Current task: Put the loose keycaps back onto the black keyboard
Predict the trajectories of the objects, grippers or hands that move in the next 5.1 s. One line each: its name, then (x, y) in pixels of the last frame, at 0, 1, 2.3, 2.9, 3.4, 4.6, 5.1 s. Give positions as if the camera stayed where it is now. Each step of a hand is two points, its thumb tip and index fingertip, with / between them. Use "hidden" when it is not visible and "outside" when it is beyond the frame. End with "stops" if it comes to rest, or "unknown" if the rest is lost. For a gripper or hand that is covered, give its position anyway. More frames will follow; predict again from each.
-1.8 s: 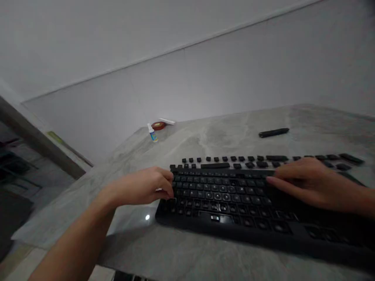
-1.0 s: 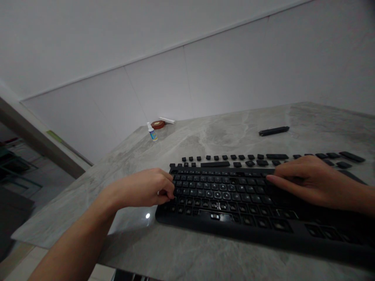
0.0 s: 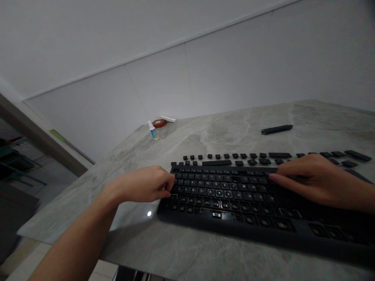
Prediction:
wide black keycap: hidden hidden hidden hidden (160, 175) (168, 193) (168, 192)
left hand: (166, 193)/(166, 196) (175, 192)/(182, 201) (165, 194)/(165, 205) (169, 195)/(161, 206) (158, 177)/(157, 176) (169, 197)/(170, 201) (165, 194)/(168, 195)

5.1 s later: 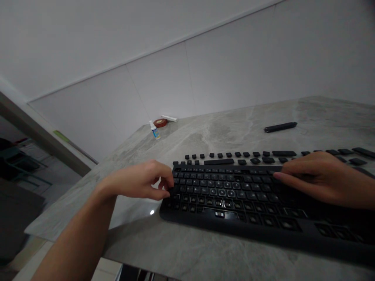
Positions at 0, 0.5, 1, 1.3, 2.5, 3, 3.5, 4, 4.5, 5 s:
left hand: (167, 194)/(170, 194) (166, 195)/(169, 194) (168, 196)/(171, 195) (169, 198)/(170, 197) (170, 198)/(169, 198) (172, 195)/(170, 198) (172, 195)/(170, 198) (172, 195)/(169, 197) (172, 196)/(171, 200) (170, 193)/(172, 204)

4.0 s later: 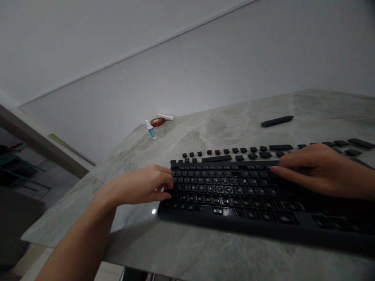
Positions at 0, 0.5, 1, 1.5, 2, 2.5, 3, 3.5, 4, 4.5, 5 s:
left hand: (169, 194)/(167, 197) (169, 196)/(168, 199) (167, 193)/(170, 204) (169, 215)/(173, 216) (171, 191)/(154, 206) (177, 189)/(160, 189) (169, 145)/(166, 146) (177, 141)/(180, 148) (182, 147)/(185, 156) (183, 148)/(182, 154) (182, 150)/(181, 152)
right hand: (273, 170)/(300, 181) (273, 170)/(300, 182) (272, 170)/(294, 181) (270, 172)/(294, 182) (271, 171)/(297, 182) (271, 172)/(298, 183) (270, 172)/(299, 184) (233, 199)/(252, 211) (238, 192)/(260, 205) stops

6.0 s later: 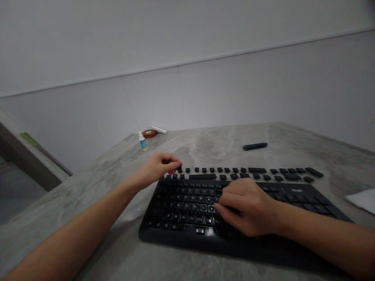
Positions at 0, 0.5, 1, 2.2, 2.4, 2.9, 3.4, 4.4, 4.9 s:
small black keycap: (179, 167) (206, 192) (208, 190) (167, 199) (167, 199) (166, 209) (167, 211) stops
left hand: (179, 165)/(181, 169) (210, 187)/(203, 187) (211, 191)/(209, 189) (165, 204)/(171, 195) (168, 207)/(172, 200) (169, 215)/(175, 217) (168, 216)/(172, 215) (169, 215)/(163, 220) (166, 213)/(171, 218)
right hand: (216, 204)/(224, 212) (210, 198)/(210, 193) (214, 192)/(212, 199) (214, 197)/(210, 201) (215, 198)/(210, 202) (215, 198)/(213, 203) (216, 199)/(213, 203) (215, 203)/(214, 210) (216, 204)/(214, 211)

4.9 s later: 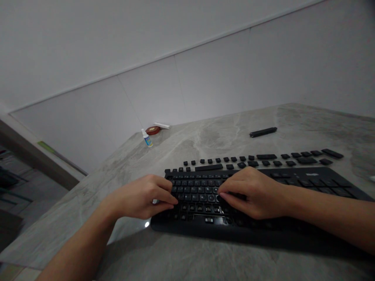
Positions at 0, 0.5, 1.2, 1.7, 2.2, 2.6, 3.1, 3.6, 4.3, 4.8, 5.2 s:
small black keycap: (185, 163) (185, 163) (185, 163) (185, 163) (185, 163) (186, 163) (178, 161) (179, 161) (177, 159) (191, 177) (210, 204)
left hand: (174, 205)/(179, 210) (178, 210)/(159, 225) (168, 217)/(159, 225) (179, 210)/(175, 217) (182, 170)/(187, 166) (186, 165)/(192, 154) (170, 154)/(178, 158) (176, 157)/(182, 167) (177, 157)/(181, 164) (200, 238)/(208, 220) (211, 216)/(215, 221)
right hand: (224, 194)/(222, 201) (221, 197)/(222, 204) (216, 201)/(217, 207) (223, 199)/(221, 204) (223, 199)/(221, 205) (223, 199)/(222, 205) (223, 199)/(222, 204) (223, 199)/(222, 205) (222, 199)/(223, 206) (223, 199)/(219, 201) (219, 205)/(218, 204)

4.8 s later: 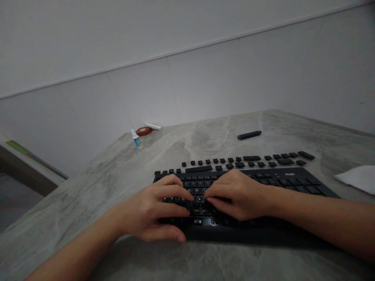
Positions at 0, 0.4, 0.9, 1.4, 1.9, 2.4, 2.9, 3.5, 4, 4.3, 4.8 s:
small black keycap: (180, 179) (199, 205) (199, 206) (167, 201) (174, 208) (170, 204) (172, 207) stops
left hand: (187, 241)/(196, 222) (199, 218)/(202, 222) (201, 211)/(193, 208) (168, 204)/(172, 205) (173, 212)/(180, 214) (171, 210)/(172, 210) (174, 212)/(176, 212) (174, 212)/(167, 217) (171, 209)/(166, 217) (171, 210)/(165, 217) (166, 210)/(162, 218)
right hand: (211, 200)/(207, 202) (207, 206)/(206, 205) (207, 208)/(202, 204) (210, 199)/(203, 199) (211, 200)/(205, 201) stops

